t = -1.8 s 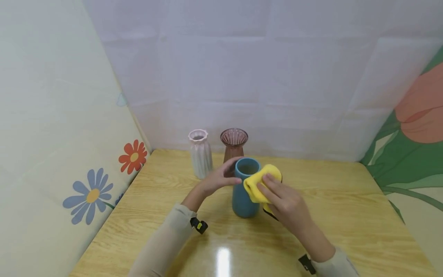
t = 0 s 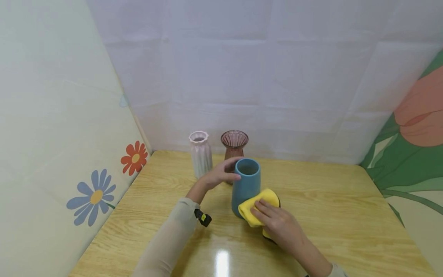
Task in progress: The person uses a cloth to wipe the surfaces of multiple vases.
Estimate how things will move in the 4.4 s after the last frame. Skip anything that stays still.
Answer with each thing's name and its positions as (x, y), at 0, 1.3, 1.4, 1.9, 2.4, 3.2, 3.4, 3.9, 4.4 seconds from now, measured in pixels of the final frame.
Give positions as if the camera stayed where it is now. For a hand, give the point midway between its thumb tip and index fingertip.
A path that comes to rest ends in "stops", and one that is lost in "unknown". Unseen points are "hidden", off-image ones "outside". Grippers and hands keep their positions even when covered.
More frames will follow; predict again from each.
yellow cloth: (259, 207) (264, 185) (263, 186) (261, 190) (259, 198) (258, 208) (259, 210) (268, 201) (269, 183)
right hand: (251, 215) (259, 190) (257, 191) (254, 199) (251, 207) (250, 216) (250, 218) (265, 204) (267, 187)

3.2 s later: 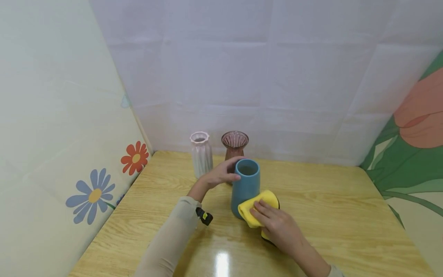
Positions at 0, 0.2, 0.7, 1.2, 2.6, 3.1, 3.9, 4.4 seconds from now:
yellow cloth: (258, 209) (259, 210) (269, 201) (270, 182) (259, 195) (258, 204) (263, 204) (268, 182)
right hand: (250, 217) (251, 218) (265, 204) (267, 186) (252, 205) (250, 213) (260, 205) (266, 186)

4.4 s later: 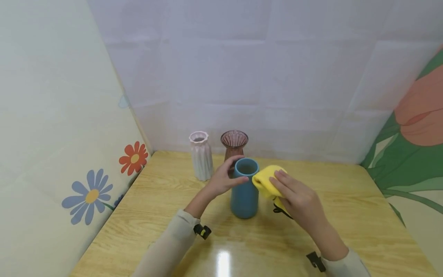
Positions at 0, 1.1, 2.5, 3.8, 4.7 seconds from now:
yellow cloth: (269, 182) (260, 191) (258, 209) (263, 184) (258, 194)
right hand: (266, 186) (253, 200) (251, 216) (257, 189) (250, 203)

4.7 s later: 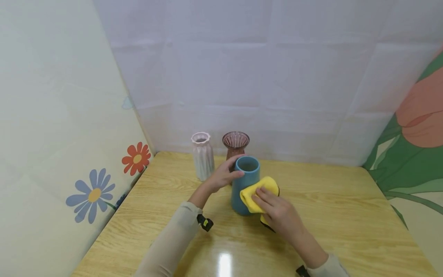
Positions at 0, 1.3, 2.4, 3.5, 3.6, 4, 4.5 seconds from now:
yellow cloth: (260, 194) (260, 207) (264, 180) (259, 190) (259, 192) (258, 198) (258, 202)
right hand: (251, 203) (254, 208) (260, 184) (250, 199) (251, 200) (249, 205) (248, 209)

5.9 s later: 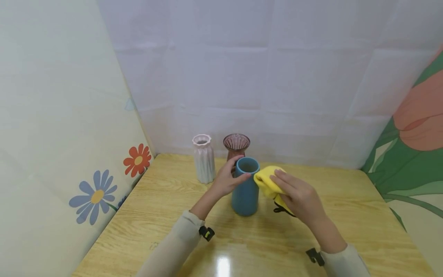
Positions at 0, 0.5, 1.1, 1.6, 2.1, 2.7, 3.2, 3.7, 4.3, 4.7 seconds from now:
yellow cloth: (270, 182) (263, 184) (260, 189) (258, 198) (258, 203) (257, 208) (266, 195) (268, 183) (260, 185) (259, 189)
right hand: (266, 184) (257, 188) (250, 196) (249, 205) (248, 210) (248, 214) (263, 197) (264, 185) (253, 190) (250, 196)

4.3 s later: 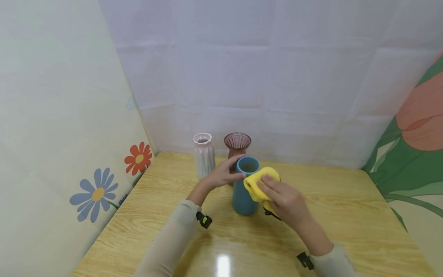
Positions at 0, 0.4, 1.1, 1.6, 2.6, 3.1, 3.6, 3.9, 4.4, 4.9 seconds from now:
yellow cloth: (261, 184) (260, 188) (259, 197) (257, 205) (272, 182) (265, 182) (260, 183) (259, 186) (259, 189) (258, 193)
right hand: (254, 190) (251, 196) (250, 205) (247, 212) (269, 183) (261, 184) (254, 190) (251, 193) (249, 198) (249, 202)

